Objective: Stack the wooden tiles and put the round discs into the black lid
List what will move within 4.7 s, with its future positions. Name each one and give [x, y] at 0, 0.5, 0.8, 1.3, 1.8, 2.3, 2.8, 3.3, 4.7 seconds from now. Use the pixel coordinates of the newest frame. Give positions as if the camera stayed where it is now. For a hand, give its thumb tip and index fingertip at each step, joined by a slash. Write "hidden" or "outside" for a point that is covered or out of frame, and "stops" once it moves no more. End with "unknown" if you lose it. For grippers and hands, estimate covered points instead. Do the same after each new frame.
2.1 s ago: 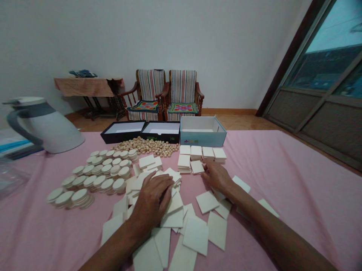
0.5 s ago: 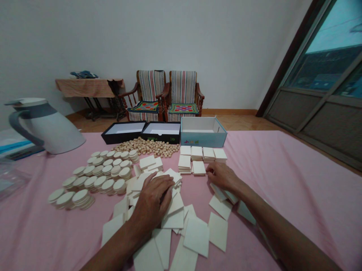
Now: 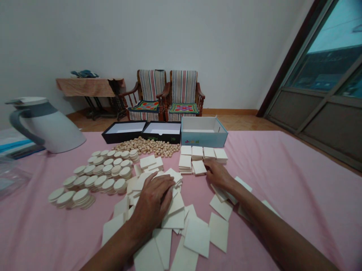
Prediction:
right hand: [209, 172]/[203, 170] [211, 173]/[205, 165] [210, 171]/[204, 167] [200, 175]/[196, 171] [205, 175]/[200, 171] [203, 177]/[196, 167] [200, 173]/[199, 163] [204, 175]/[201, 167] [234, 200]/[214, 185]

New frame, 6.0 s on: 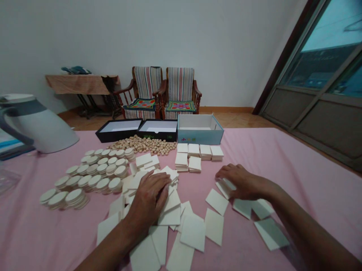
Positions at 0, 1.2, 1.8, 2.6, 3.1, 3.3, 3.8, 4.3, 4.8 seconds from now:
square wooden tile: [228, 184] [195, 161] [195, 161] hidden hidden hidden hidden hidden hidden
square wooden tile: [217, 201] [217, 201] [212, 190] [195, 160] stops
right hand: [232, 193]/[217, 180] [212, 174]/[203, 167] [221, 199]/[206, 183] [207, 168]/[201, 168] [204, 178]/[193, 172] [206, 177]/[196, 172] [206, 174]/[201, 170] [205, 176]/[200, 165] [201, 179]/[193, 162]

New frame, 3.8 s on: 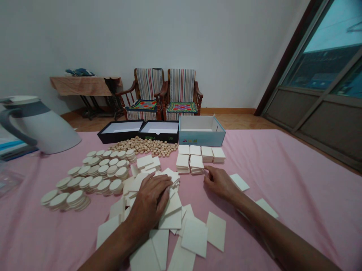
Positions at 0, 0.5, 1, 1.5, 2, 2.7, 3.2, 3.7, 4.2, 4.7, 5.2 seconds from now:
left hand: [166, 189]/[174, 185] [167, 189]/[173, 185] [166, 189]/[173, 185] [166, 189]/[173, 184] [186, 173]/[191, 169] [197, 170]/[197, 161] [198, 169]/[196, 164] [199, 173]/[195, 163] [198, 170]/[195, 164] [183, 180]/[188, 174] [172, 192]/[176, 187]
right hand: [208, 176]/[202, 172] [206, 178]/[201, 167] [203, 181]/[194, 164] [204, 178]/[199, 164] [207, 175]/[204, 169] [207, 177]/[204, 171] [205, 179]/[202, 172] [206, 178]/[203, 175] [206, 178]/[203, 174] [208, 178]/[204, 173] [252, 192]/[232, 177]

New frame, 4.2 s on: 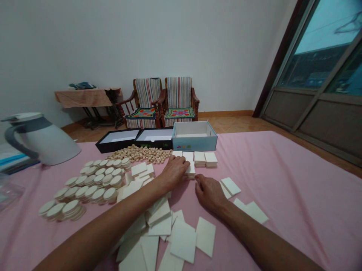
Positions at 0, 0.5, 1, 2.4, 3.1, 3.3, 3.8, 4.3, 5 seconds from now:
square wooden tile: [231, 186] [231, 186] [235, 186] [202, 174] hidden hidden hidden hidden hidden
square wooden tile: [225, 191] [225, 191] [225, 191] [223, 192] [201, 173] [201, 174] [201, 174] [201, 174] hidden
square wooden tile: [239, 205] [239, 205] [239, 205] [239, 205] [239, 205] [239, 205] [237, 218] [228, 212] [202, 172]
left hand: [190, 176]/[188, 170] [173, 186]/[177, 180] [162, 199]/[166, 194] [161, 201]/[167, 198] stops
right hand: [198, 183]/[196, 179] [200, 184]/[197, 179] [243, 195]/[224, 181] [239, 197]/[219, 185] [209, 180]/[199, 167] [217, 179]/[210, 172] [242, 222]/[234, 210] [236, 226]/[226, 208] [207, 178]/[198, 166]

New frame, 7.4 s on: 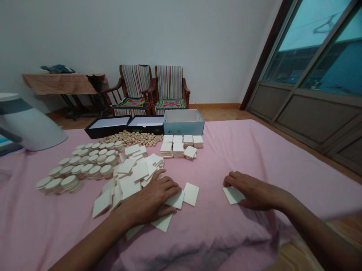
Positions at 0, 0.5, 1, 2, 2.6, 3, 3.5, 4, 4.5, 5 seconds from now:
square wooden tile: [233, 195] [201, 171] [199, 171] [188, 149] [188, 150] [187, 149] [187, 149] hidden hidden hidden
square wooden tile: [175, 199] [179, 173] [178, 175] [179, 175] [179, 174] [179, 174] [176, 168] [192, 144] [187, 148] [187, 146]
left hand: [178, 210]/[184, 194] [183, 179]/[181, 170] [182, 179]/[176, 177] [180, 180]/[176, 177] [180, 180]/[177, 177] [180, 180]/[177, 176] [179, 175]/[175, 155] [175, 173]/[178, 163] [176, 173]/[180, 170] [176, 175]/[179, 175]
right hand: [246, 201]/[229, 190] [208, 173]/[201, 162] [212, 175]/[191, 170] [188, 157]/[189, 145] [193, 157]/[186, 145] [199, 157]/[194, 148] [183, 175]/[172, 159] [190, 148]/[195, 143] [195, 153]/[193, 156] [194, 163]/[185, 165]

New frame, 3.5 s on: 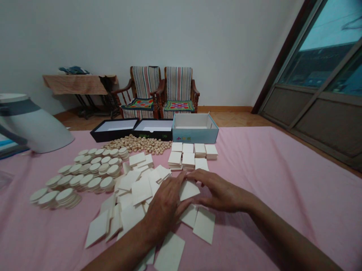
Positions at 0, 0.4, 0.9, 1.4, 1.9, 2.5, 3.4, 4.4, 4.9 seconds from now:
square wooden tile: [189, 190] [206, 157] [201, 161] stops
square wooden tile: hidden hidden [162, 172] [162, 172] [162, 172] [160, 174] [214, 166] stops
left hand: [193, 198]/[188, 173] [187, 195]/[191, 183] [188, 195]/[193, 191] [188, 198]/[192, 198] [187, 201]/[194, 198] [154, 172]/[157, 170] [158, 177]/[160, 175] stops
right hand: [198, 202]/[185, 178] [204, 162]/[210, 156] [211, 169]/[208, 172] [208, 180]/[197, 182] [201, 183]/[196, 186] [168, 182]/[156, 171] [219, 172]/[213, 159] [213, 169]/[207, 166] [198, 231]/[177, 212]

